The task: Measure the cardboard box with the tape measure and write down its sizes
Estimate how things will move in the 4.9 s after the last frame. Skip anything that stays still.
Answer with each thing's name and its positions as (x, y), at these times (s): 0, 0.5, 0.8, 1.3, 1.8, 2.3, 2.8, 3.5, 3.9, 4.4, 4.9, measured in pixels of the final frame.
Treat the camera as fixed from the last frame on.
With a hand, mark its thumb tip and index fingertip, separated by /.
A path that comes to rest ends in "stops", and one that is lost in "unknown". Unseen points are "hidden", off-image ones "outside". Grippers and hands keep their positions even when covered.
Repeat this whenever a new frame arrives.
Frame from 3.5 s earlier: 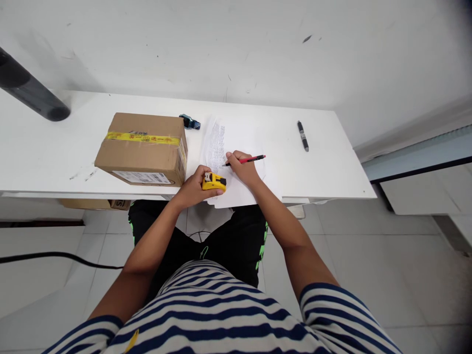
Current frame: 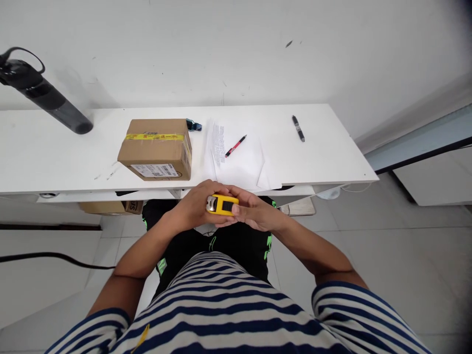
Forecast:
yellow tape measure: (223, 205) (220, 190) (222, 194) (224, 193) (222, 189) (219, 189) (209, 191) (204, 189) (132, 125) (135, 133) (202, 133)
left hand: (230, 220)/(226, 194) (221, 189)/(218, 182) (222, 192)/(225, 182) (222, 190)/(225, 184) (219, 190)/(222, 181) (217, 191)/(218, 180) (220, 199)/(210, 183) (201, 213)/(199, 178) (134, 152)/(109, 138) (136, 153)/(127, 141) (136, 150)/(125, 140)
right hand: (230, 208)/(213, 191) (216, 197)/(215, 175) (228, 197)/(220, 180) (230, 196)/(222, 182) (229, 191)/(223, 181) (226, 189)/(220, 179) (214, 186)/(203, 183) (201, 213)/(200, 180) (127, 135)/(142, 124) (132, 145)/(145, 131) (198, 145)/(207, 133)

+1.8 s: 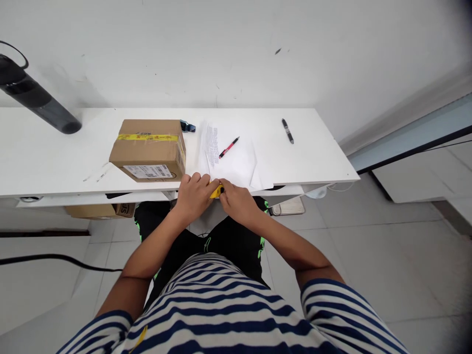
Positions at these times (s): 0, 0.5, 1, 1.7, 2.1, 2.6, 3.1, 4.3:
cardboard box with yellow tape: (149, 149) (149, 149) (149, 149) (149, 149) (149, 149) (149, 149) (150, 156) (157, 160)
yellow tape measure: (217, 191) (214, 190) (204, 193) (199, 191) (126, 127) (128, 135) (196, 135) (143, 113)
left hand: (213, 192)/(216, 182) (211, 192)/(212, 182) (215, 201)/(205, 185) (197, 214)/(195, 180) (128, 154)/(101, 140) (129, 155)/(119, 143) (129, 153)/(118, 142) (142, 145)/(120, 133)
right hand: (223, 193)/(218, 183) (220, 191)/(214, 181) (210, 188)/(198, 184) (197, 214)/(195, 182) (120, 137)/(136, 126) (125, 147)/(139, 133) (193, 148)/(202, 136) (135, 117)/(143, 94)

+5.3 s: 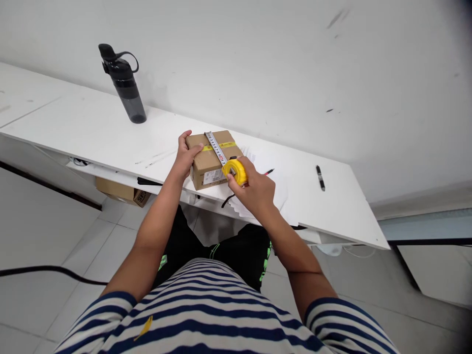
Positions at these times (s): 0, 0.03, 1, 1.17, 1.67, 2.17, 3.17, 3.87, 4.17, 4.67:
cardboard box with yellow tape: (211, 158) (211, 158) (200, 159) (196, 161) (201, 163) (205, 157) (203, 151) stops
yellow tape measure: (235, 171) (236, 170) (211, 131) (196, 131) (198, 135) (202, 132) (214, 124) (252, 195) (242, 193) (240, 193)
red pen: (267, 173) (267, 173) (267, 173) (267, 173) (267, 173) (267, 173) (267, 173) (266, 173) (279, 175) (276, 179)
left hand: (203, 146)/(191, 134) (203, 146)/(191, 134) (176, 154)/(175, 149) (173, 148)/(176, 139) (187, 150)/(181, 136) (188, 149)/(186, 142) (183, 149)/(168, 135) (259, 203)/(258, 191) (248, 196)/(247, 188) (246, 196)/(244, 191)
right hand: (230, 176)/(237, 160) (231, 175)/(237, 159) (210, 138)/(214, 116) (196, 140)/(195, 117) (199, 144)/(195, 125) unknown

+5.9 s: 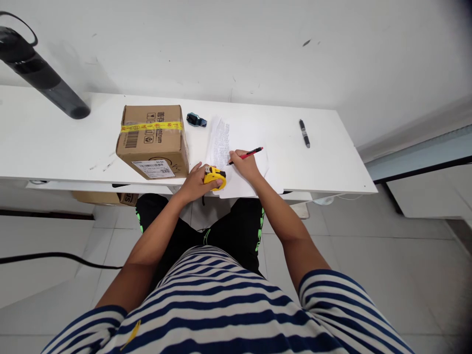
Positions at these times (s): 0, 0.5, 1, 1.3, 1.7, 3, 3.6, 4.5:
cardboard box with yellow tape: (152, 141) (152, 141) (152, 141) (152, 141) (152, 141) (157, 164) (157, 154) hidden
yellow tape measure: (215, 178) (215, 178) (215, 178) (215, 178) (215, 179) (115, 124) (199, 131) (127, 111)
red pen: (247, 154) (248, 155) (248, 155) (248, 154) (245, 156) (200, 159) stops
left hand: (222, 181)/(218, 174) (222, 182)/(218, 175) (221, 182)/(216, 176) (221, 182)/(216, 176) (221, 182)/(217, 175) (129, 147)/(117, 131) (128, 148)/(124, 132) unknown
right hand: (231, 152)/(235, 163) (232, 151)/(235, 163) (233, 150)/(236, 162) (234, 151)/(235, 162) (237, 146)/(236, 145) (110, 139)/(125, 121) (195, 147)/(208, 131) (116, 122)/(133, 104)

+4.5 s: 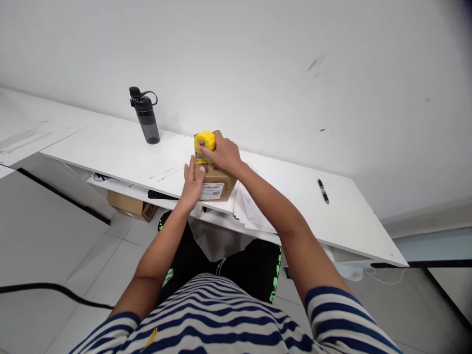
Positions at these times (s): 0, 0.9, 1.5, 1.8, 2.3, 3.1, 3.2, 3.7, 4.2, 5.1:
cardboard box with yellow tape: hidden (212, 179) (214, 180) (215, 179) (215, 177) (200, 176) (203, 176) (201, 181) (209, 185) (205, 178)
yellow tape measure: (205, 144) (227, 164) (234, 170) (237, 173) (241, 178) (228, 146) (221, 150) (201, 153) (190, 159) (237, 163)
right hand: (198, 148)/(208, 140) (221, 168)/(229, 152) (228, 175)/(237, 160) (231, 179)/(240, 162) (234, 181)/(246, 163) (227, 146)/(231, 146) (220, 151)/(224, 150) (196, 155)/(204, 152) (189, 167)/(193, 155) (236, 173)/(241, 163)

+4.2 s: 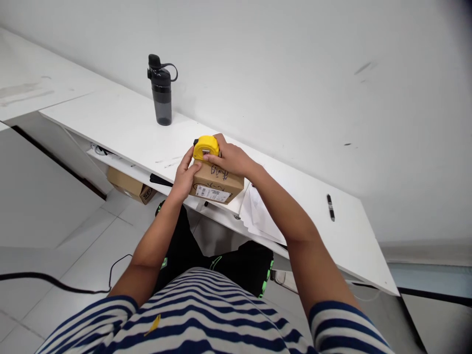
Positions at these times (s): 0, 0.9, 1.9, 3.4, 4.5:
cardboard box with yellow tape: (218, 179) (215, 172) (222, 164) stops
yellow tape measure: (206, 148) (256, 163) (306, 191) (251, 211) (251, 210)
red pen: (269, 186) (269, 186) (269, 186) (282, 198) (281, 199)
left hand: (199, 163)/(195, 145) (199, 162)/(198, 148) (217, 173)/(208, 153) (256, 213)/(255, 205) (258, 213)/(257, 205)
right hand: (204, 157)/(209, 145) (254, 174)/(259, 163) (304, 207)/(295, 189) (269, 189)/(269, 200) (270, 191)/(269, 201)

